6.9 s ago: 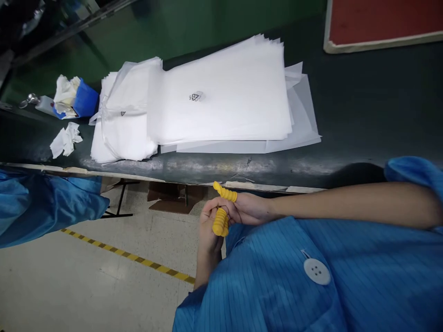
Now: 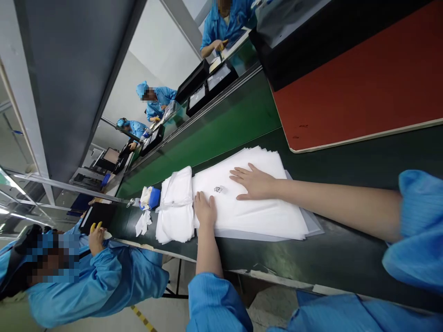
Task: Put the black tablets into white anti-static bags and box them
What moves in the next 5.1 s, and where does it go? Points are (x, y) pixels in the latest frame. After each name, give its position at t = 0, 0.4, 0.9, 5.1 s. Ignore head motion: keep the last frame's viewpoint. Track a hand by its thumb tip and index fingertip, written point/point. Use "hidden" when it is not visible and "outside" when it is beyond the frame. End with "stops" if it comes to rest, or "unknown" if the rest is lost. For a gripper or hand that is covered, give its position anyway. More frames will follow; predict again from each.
large stack of white anti-static bags: (242, 196) (245, 197) (244, 194) (255, 196)
small pile of folded white bags: (175, 206) (175, 205) (176, 204) (182, 223)
left hand: (208, 202)/(200, 192) (190, 222)/(180, 219) (181, 234)/(179, 221) (250, 232)/(242, 208)
right hand: (238, 200)/(230, 181) (234, 217)/(220, 195) (235, 226)/(222, 207) (242, 175)/(230, 168)

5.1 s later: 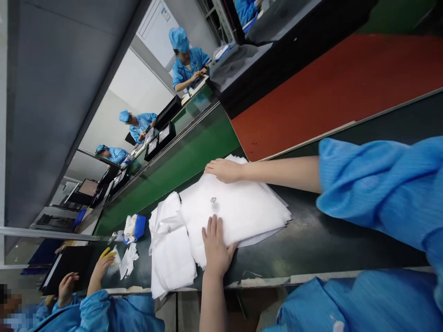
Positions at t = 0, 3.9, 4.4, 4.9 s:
large stack of white anti-static bags: (230, 205) (226, 212) (221, 211) (210, 212)
small pile of folded white bags: (170, 245) (158, 238) (158, 239) (159, 241)
left hand: (234, 242)/(224, 219) (98, 249)/(105, 245) (105, 244)/(101, 232) (123, 237)/(124, 228)
right hand: (218, 188)/(208, 183) (266, 233)/(243, 216) (262, 231)/(240, 214) (246, 214)/(235, 201)

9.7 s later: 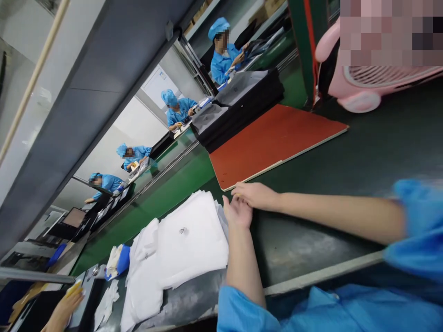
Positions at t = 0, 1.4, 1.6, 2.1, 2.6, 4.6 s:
left hand: (222, 193)/(238, 188) (218, 197)/(225, 203) (216, 197)/(223, 203) (205, 198)/(206, 205) (213, 197)/(222, 195) (175, 220)/(184, 219)
right hand: (241, 197)/(234, 199) (239, 181)/(227, 191) (244, 175)/(240, 196) (248, 174)/(244, 202) (245, 173)/(241, 200) (238, 185)/(228, 203)

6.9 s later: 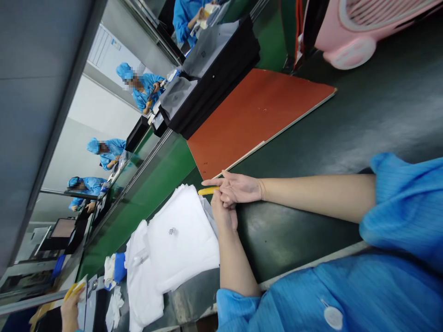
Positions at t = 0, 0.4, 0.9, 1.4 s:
right hand: (217, 170)/(202, 185) (216, 203)/(211, 200) (217, 204)/(217, 202) (214, 193)/(220, 198)

